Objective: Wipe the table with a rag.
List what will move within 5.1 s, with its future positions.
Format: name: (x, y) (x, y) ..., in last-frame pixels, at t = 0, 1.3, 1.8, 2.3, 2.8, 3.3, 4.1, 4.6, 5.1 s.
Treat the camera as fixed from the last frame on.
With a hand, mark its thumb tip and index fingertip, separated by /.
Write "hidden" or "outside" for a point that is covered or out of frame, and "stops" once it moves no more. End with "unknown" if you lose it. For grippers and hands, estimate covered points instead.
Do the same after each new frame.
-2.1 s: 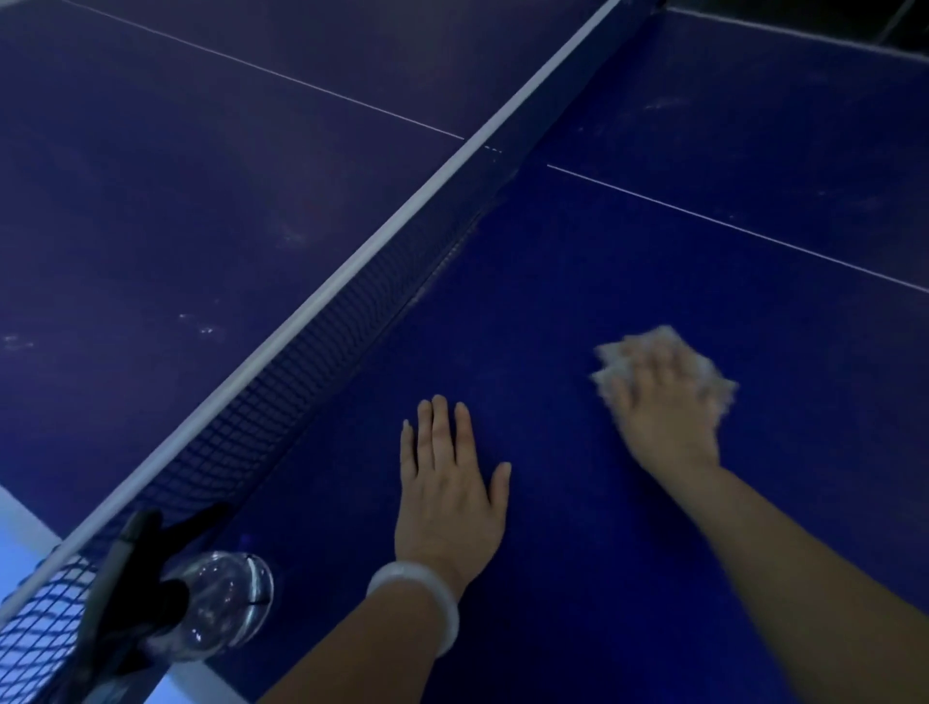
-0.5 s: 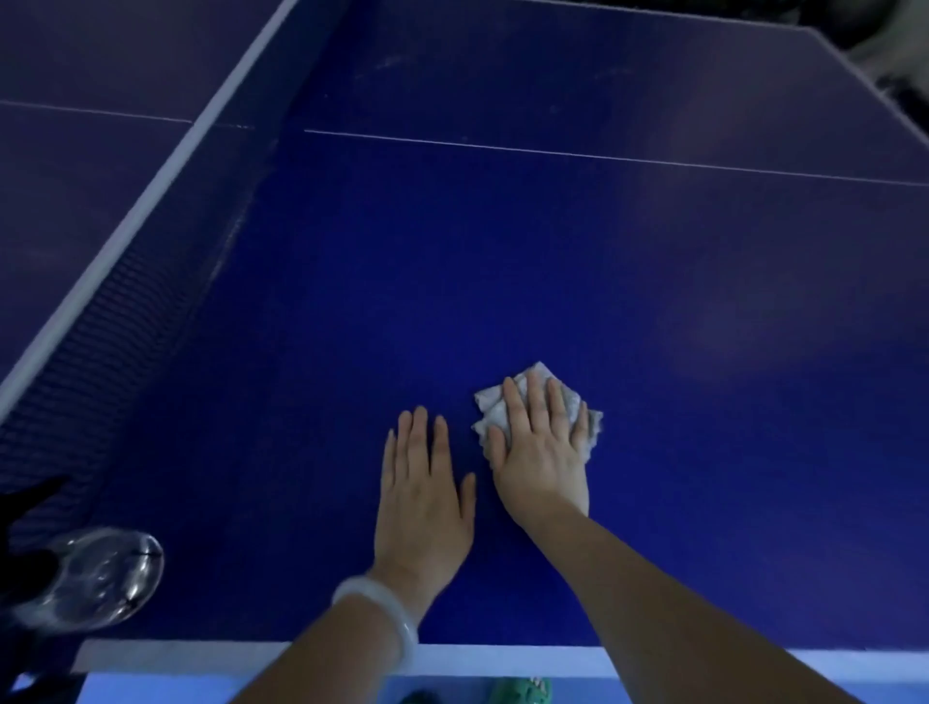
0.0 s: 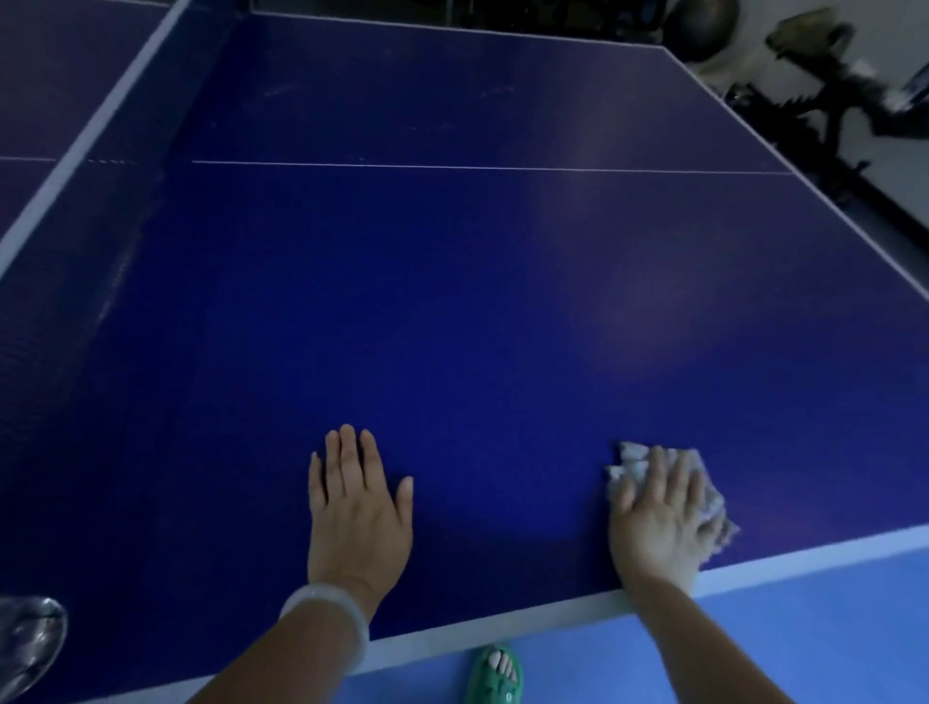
light grey rag: (669, 496) (878, 505) (901, 483) outside outside outside outside outside outside
left hand: (403, 480)/(358, 447) (691, 472)/(627, 434) (691, 471)/(629, 435) (692, 469)/(631, 431) (697, 473)/(627, 433) (877, 421)/(835, 384) (875, 426)/(818, 393) outside/(911, 388) outside/(919, 391)
right hand: (630, 479)/(660, 450) (849, 487)/(861, 466) (870, 465)/(882, 448) (901, 447)/(908, 433) (899, 477)/(888, 443) (899, 483)/(889, 446) outside outside outside

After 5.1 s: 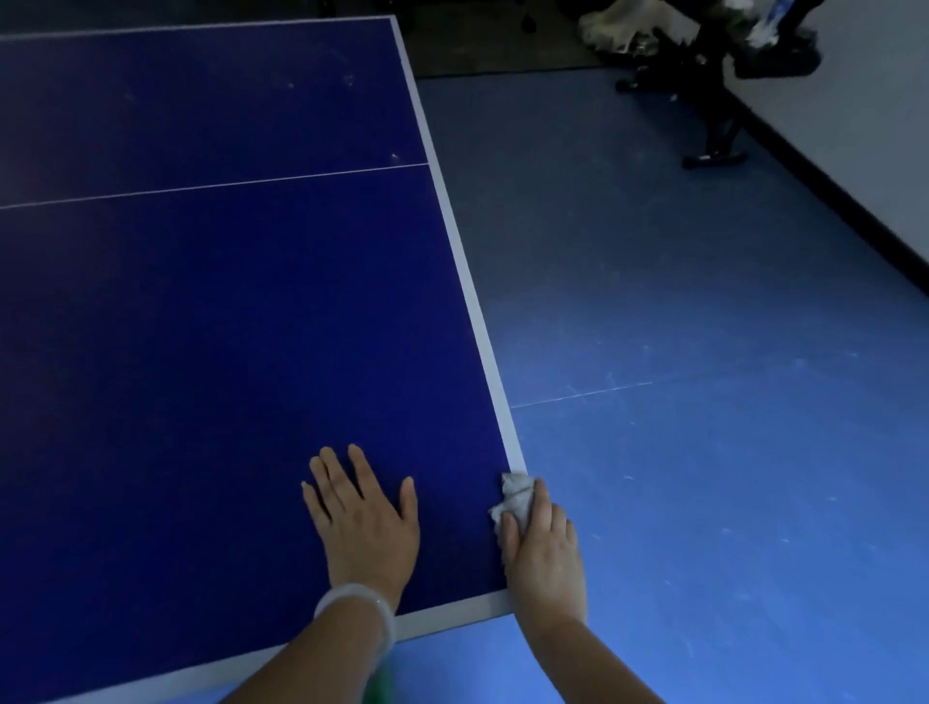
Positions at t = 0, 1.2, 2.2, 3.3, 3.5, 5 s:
light grey rag: (520, 507) (583, 296) (450, 103) (399, 159) (397, 157) (404, 161)
left hand: (404, 483)/(349, 458) (495, 347)/(479, 349) (397, 170)/(379, 177) (368, 198)/(343, 218) stops
right hand: (504, 517)/(533, 487) (575, 285)/(580, 293) (440, 93)/(446, 109) (398, 166)/(369, 163) (399, 166)/(369, 170) (415, 171)/(382, 169)

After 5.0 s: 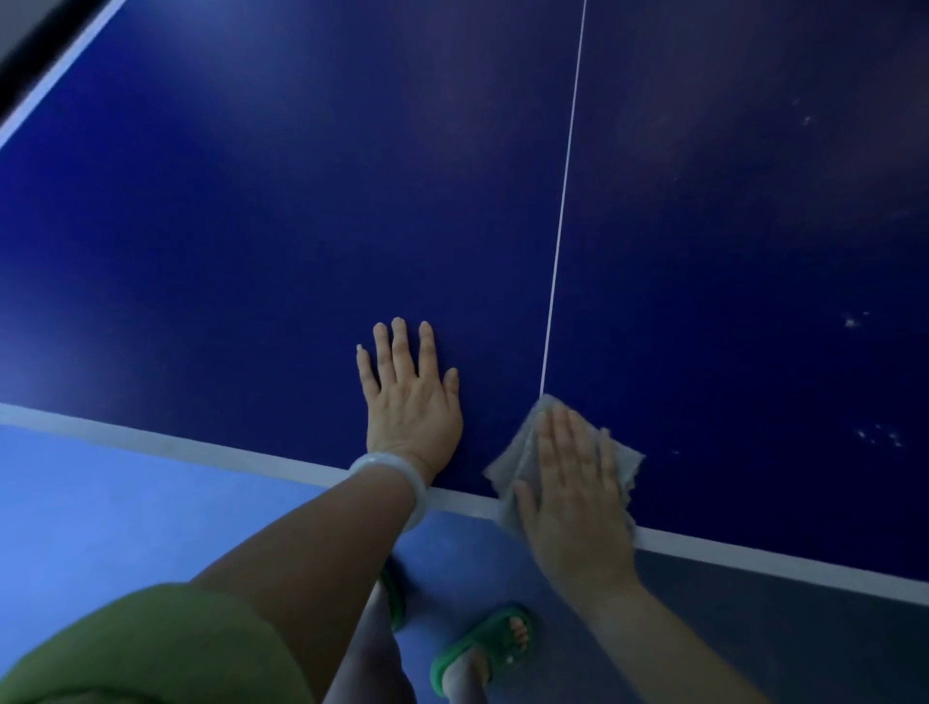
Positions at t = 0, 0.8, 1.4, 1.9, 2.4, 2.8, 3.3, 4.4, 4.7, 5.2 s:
light grey rag: (563, 467) (687, 451) (722, 432) (734, 344) (665, 241) (659, 388) (712, 486) (873, 507) outside outside
left hand: (449, 368)/(417, 325) (450, 370)/(417, 325) (543, 350)/(482, 311) (548, 347)/(486, 309) (544, 349)/(484, 309) (542, 347)/(482, 312) (544, 354)/(485, 315) (764, 424)/(705, 365) stops
right hand: (528, 479)/(556, 423) (660, 435)/(708, 406) (696, 416)/(728, 386) (707, 326)/(746, 298) (640, 229)/(653, 200) (628, 376)/(649, 338) (678, 474)/(697, 433) (836, 496)/(858, 448) outside outside

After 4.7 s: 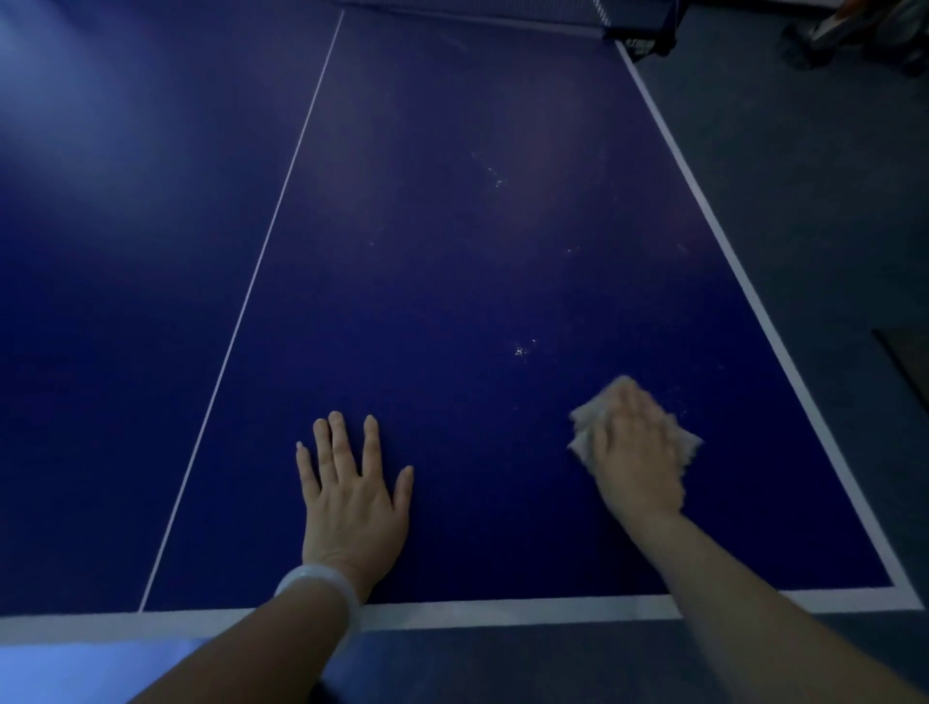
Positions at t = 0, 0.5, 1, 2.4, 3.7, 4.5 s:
light grey rag: (633, 435) (648, 456) (622, 504) (589, 394) (749, 415) (671, 373)
left hand: (405, 465)/(363, 414) (405, 466)/(363, 416) (406, 467)/(363, 416) (405, 464)/(362, 415) (607, 432)/(557, 396) (607, 431)/(561, 387)
right hand: (610, 427)/(625, 393) (623, 452)/(635, 413) (593, 512)/(598, 455) (562, 380)/(590, 357) (726, 405)/(734, 374) (648, 373)/(650, 335)

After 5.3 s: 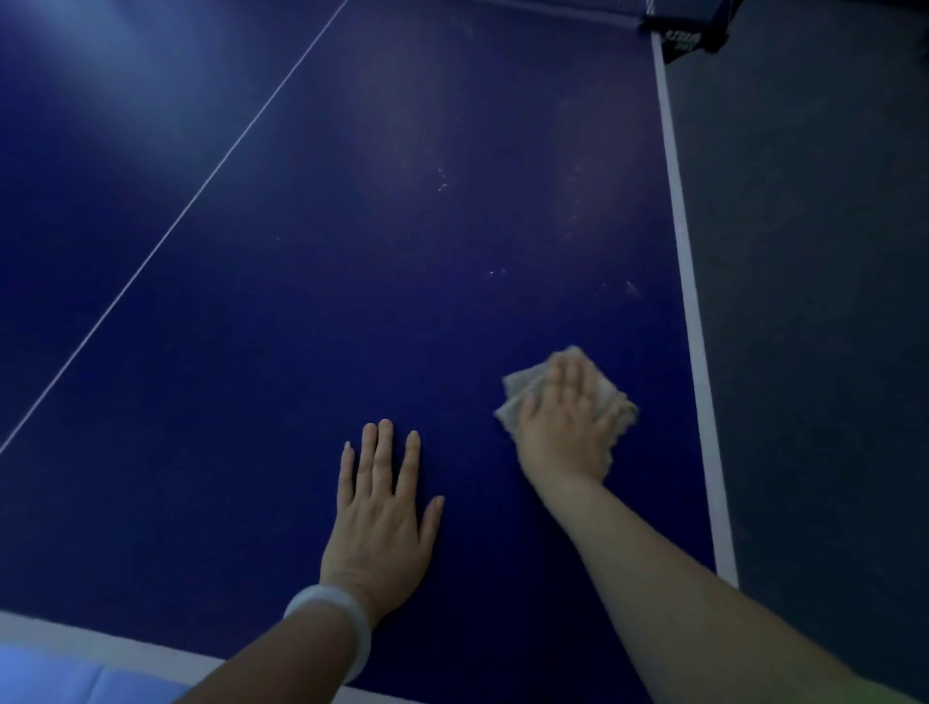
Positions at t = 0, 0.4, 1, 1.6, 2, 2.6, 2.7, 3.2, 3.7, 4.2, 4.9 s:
light grey rag: (565, 405) (642, 457) (645, 524) (672, 621) (661, 622) (662, 382) (636, 405) (665, 376) (647, 383) (648, 259) (633, 337)
left hand: (438, 493)/(408, 432) (438, 495)/(408, 431) (439, 494)/(409, 433) (440, 495)/(408, 433) (483, 521)/(420, 488) (484, 526)/(423, 496) (485, 528)/(424, 495) (488, 532)/(423, 497) (597, 408)/(523, 425) (586, 407)/(518, 427) (587, 406)/(518, 427)
right hand: (540, 391)/(572, 356) (621, 436)/(650, 407) (621, 495)/(656, 463) (642, 618)/(659, 552) (626, 628)/(628, 558) (641, 384)/(630, 344) (615, 404)/(608, 359) (647, 379)/(634, 337) (636, 408)/(601, 369) (634, 263)/(615, 231) (629, 362)/(588, 333)

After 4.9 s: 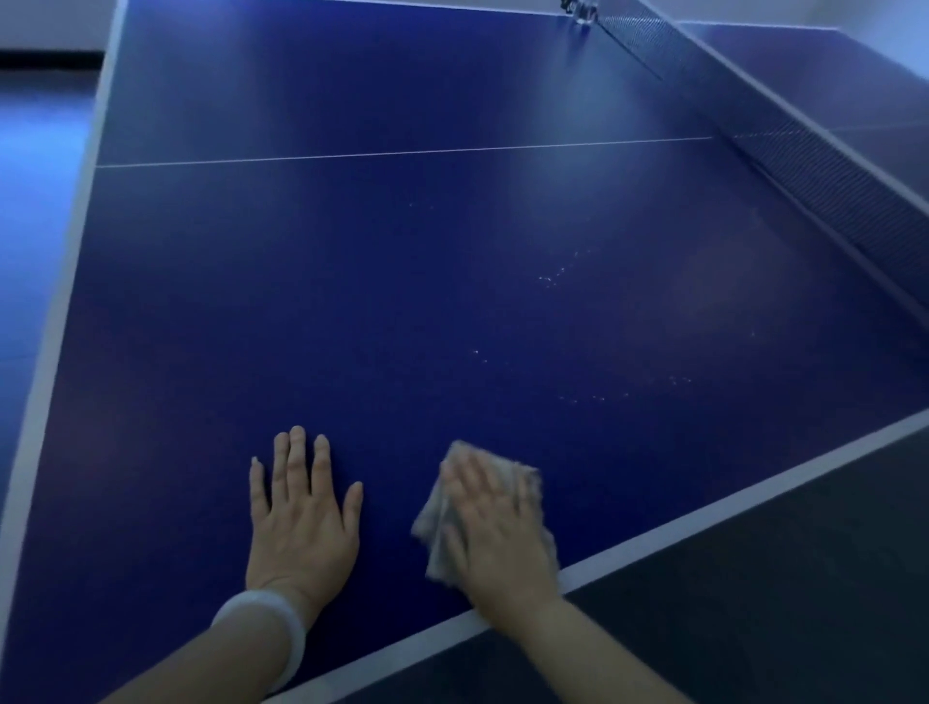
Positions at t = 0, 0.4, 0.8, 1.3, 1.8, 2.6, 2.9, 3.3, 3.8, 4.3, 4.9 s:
light grey rag: (485, 515) (591, 505) (639, 494) (561, 434) (481, 417) (494, 387) (583, 329) (442, 310) (495, 365) (545, 448) (636, 447)
left hand: (354, 483)/(317, 436) (355, 482)/(317, 435) (354, 481)/(317, 438) (355, 480)/(317, 437) (352, 475)/(316, 453) (407, 383)/(368, 362) (409, 379)/(369, 360) (407, 382)/(368, 361) (407, 383)/(366, 362) (409, 380)/(367, 350) (497, 382)/(474, 339)
right hand: (452, 524)/(459, 464) (567, 483)/(593, 445) (612, 489)/(624, 445) (537, 437)/(539, 392) (455, 418)/(455, 372) (466, 395)/(457, 361) (565, 314)/(580, 298) (422, 313)/(409, 280) (471, 372)/(467, 336) (515, 452)/(516, 405) (611, 443)/(622, 401)

